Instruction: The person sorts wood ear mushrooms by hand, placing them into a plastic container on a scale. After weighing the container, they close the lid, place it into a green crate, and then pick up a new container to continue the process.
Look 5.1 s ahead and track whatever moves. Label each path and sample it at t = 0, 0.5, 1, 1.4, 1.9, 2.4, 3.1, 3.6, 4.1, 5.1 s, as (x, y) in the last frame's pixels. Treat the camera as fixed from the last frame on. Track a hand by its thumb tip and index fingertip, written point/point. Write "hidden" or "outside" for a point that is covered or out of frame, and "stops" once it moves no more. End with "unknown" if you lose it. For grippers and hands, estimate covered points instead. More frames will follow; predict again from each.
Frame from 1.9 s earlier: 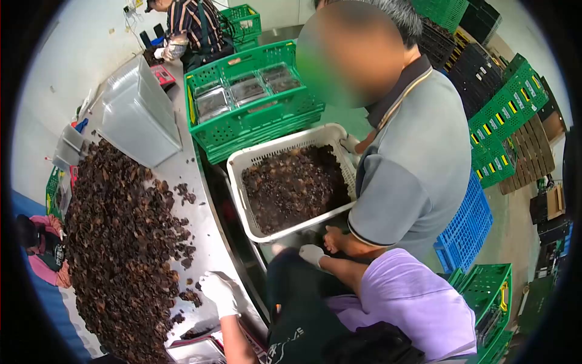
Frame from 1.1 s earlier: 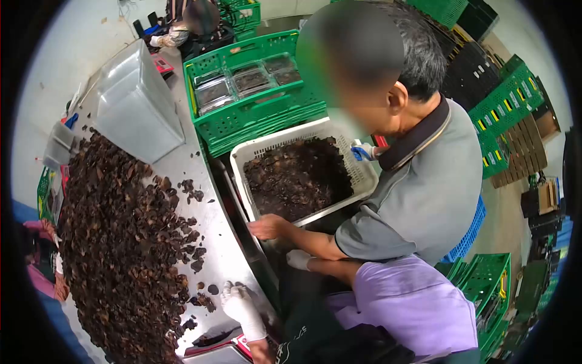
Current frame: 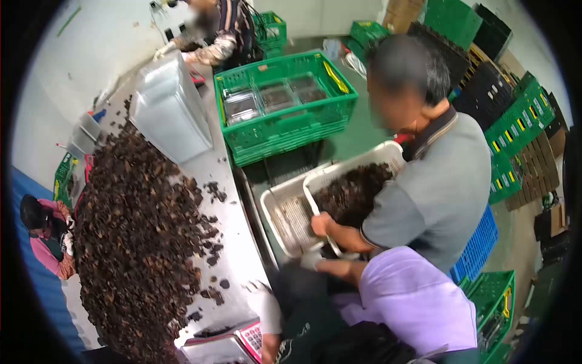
left hand: (264, 290)/(252, 280) (263, 290)/(250, 280) (265, 291)/(251, 280) (266, 290)/(253, 282) (267, 288)/(253, 280) (263, 288)/(250, 281) (207, 274)/(203, 279) (173, 274)/(165, 274) (169, 274)/(170, 276) (165, 260)/(164, 266)
right hand: (302, 265)/(303, 267) (305, 261)/(309, 260) (308, 259)/(312, 257) (309, 258)/(315, 256) (236, 286)/(226, 277) (231, 272)/(230, 268) (197, 248)/(195, 251) (202, 276)/(200, 275) (169, 253)/(167, 250) (163, 235)/(162, 230)

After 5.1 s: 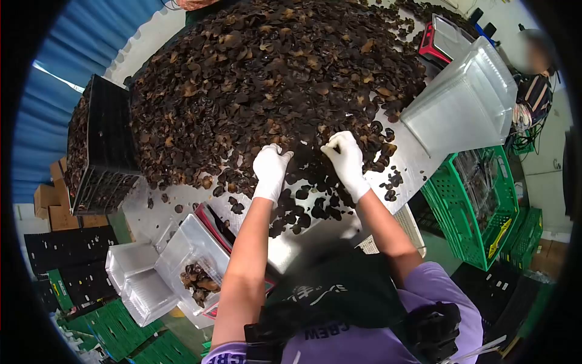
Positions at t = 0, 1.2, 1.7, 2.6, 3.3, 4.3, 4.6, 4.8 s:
handful of wood ear mushrooms: hidden hidden (254, 185) (287, 192) (179, 298) hidden hidden hidden
handful of wood ear mushrooms: (335, 148) (331, 162) (299, 158) (345, 184) (211, 273) hidden hidden hidden
left hand: (288, 153)/(279, 153) (288, 165)/(280, 166) (239, 186)/(247, 173) (290, 177)/(292, 177) (183, 294)/(176, 292) (180, 270)/(178, 272) (181, 270)/(177, 270) (165, 283)/(164, 285)
right hand: (324, 149)/(332, 148) (334, 159)/(325, 149) (297, 159)/(294, 154) (344, 181)/(339, 174) (205, 280)/(205, 275) (269, 281)/(266, 276) (281, 273)/(279, 268) (296, 262)/(295, 256)

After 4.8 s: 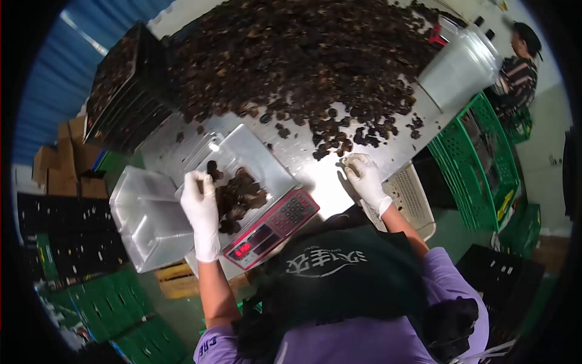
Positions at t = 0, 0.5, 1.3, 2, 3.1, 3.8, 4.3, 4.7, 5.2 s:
clear plastic clamshell container: (230, 186) (230, 186) (230, 186) (230, 186) (230, 186) (230, 186) (221, 187) (220, 191) (228, 189)
handful of wood ear mushrooms: hidden hidden (323, 125) (306, 122) hidden (216, 187) hidden hidden hidden
left hand: (207, 177)/(205, 180) (365, 167)/(363, 165) (331, 127)/(328, 126) (313, 120)/(311, 118) (327, 117)/(317, 117) (215, 181)/(213, 176) (228, 209)/(208, 203) (208, 216)/(191, 204) (184, 226)/(182, 216)
right hand: (347, 171)/(347, 164) (372, 165)/(371, 158) (367, 129)/(363, 130) (335, 114)/(336, 111) (343, 100)/(339, 96) (330, 106)/(330, 105) (240, 192)/(223, 186) (247, 188)/(225, 159) (327, 156)/(320, 151)

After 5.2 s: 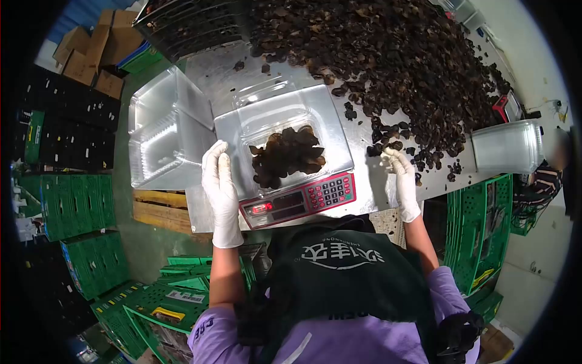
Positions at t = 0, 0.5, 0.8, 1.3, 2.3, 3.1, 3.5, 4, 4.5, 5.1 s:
handful of wood ear mushrooms: hidden hidden hidden (370, 126) (377, 116) (267, 153) hidden hidden hidden hidden
left hand: (223, 158)/(225, 146) (342, 160)/(348, 150) (389, 133)/(387, 131) (370, 116)/(373, 116) (380, 98)/(382, 104) (269, 150)/(263, 133) (278, 164)/(260, 139) (239, 154)/(238, 132) (226, 148)/(232, 131) (213, 186)/(213, 174)
right hand: (391, 157)/(386, 150) (404, 139)/(406, 132) (397, 125)/(401, 123) (395, 115)/(403, 114) (394, 138)/(393, 127) (398, 179)/(401, 167) (320, 120)/(309, 125) (320, 116)/(299, 112) (324, 105)/(319, 98) (304, 177)/(299, 165)

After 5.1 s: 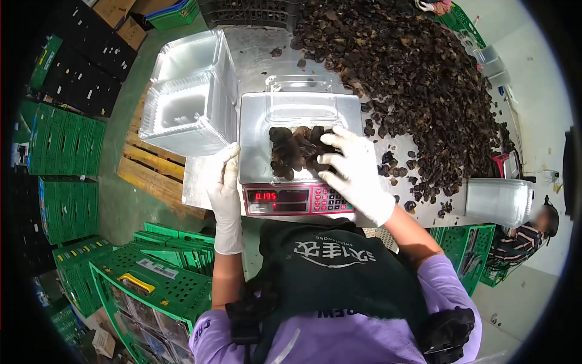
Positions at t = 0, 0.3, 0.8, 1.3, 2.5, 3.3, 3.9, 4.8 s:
clear plastic clamshell container: (302, 132) (302, 132) (304, 134) (306, 142) outside hidden hidden hidden
clear plastic clamshell container: hidden hidden hidden hidden hidden hidden (197, 81) (316, 123)
left hand: (232, 161)/(235, 148) (242, 150)/(245, 139) (259, 96)/(261, 95) (275, 146)/(270, 126) outside (94, 246)/(80, 225) (157, 104)/(153, 101) (396, 173)/(403, 164)
right hand: (327, 176)/(327, 163) (335, 179)/(340, 163) (351, 188)/(353, 166) (358, 170)/(343, 168) (197, 280)/(176, 274) (256, 229)/(250, 222) (357, 227)/(359, 222) (402, 194)/(406, 188)

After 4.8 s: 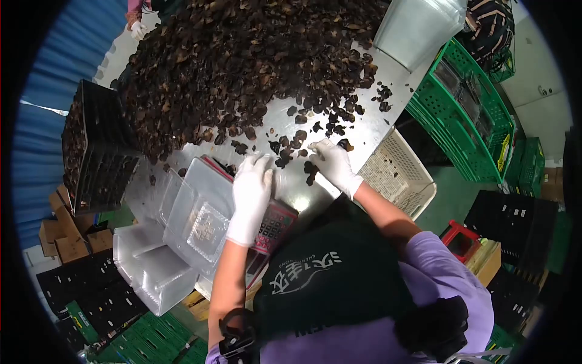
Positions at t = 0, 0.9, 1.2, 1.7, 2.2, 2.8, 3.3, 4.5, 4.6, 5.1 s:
handful of wood ear mushrooms: hidden hidden hidden (272, 99) (265, 101) (256, 104) (185, 230) hidden hidden (210, 242)
handful of wood ear mushrooms: hidden hidden hidden hidden hidden (311, 70) (250, 143) hidden hidden hidden
left hand: (269, 171)/(266, 156) (266, 112)/(269, 115) (293, 116)/(288, 113) (271, 85)/(278, 79) (291, 85)/(289, 79) (251, 94)/(263, 91) (180, 232)/(185, 221) (214, 234)/(204, 216) (227, 230)/(219, 211) (314, 158)/(279, 141)
right hand: (314, 157)/(312, 147) (323, 117)/(322, 109) (314, 83)/(312, 71) (346, 69)/(338, 57) (319, 48)/(325, 47) (318, 66)/(309, 59) (253, 135)/(239, 130) (391, 184)/(407, 164) (379, 178)/(397, 159) (311, 139)/(310, 116)

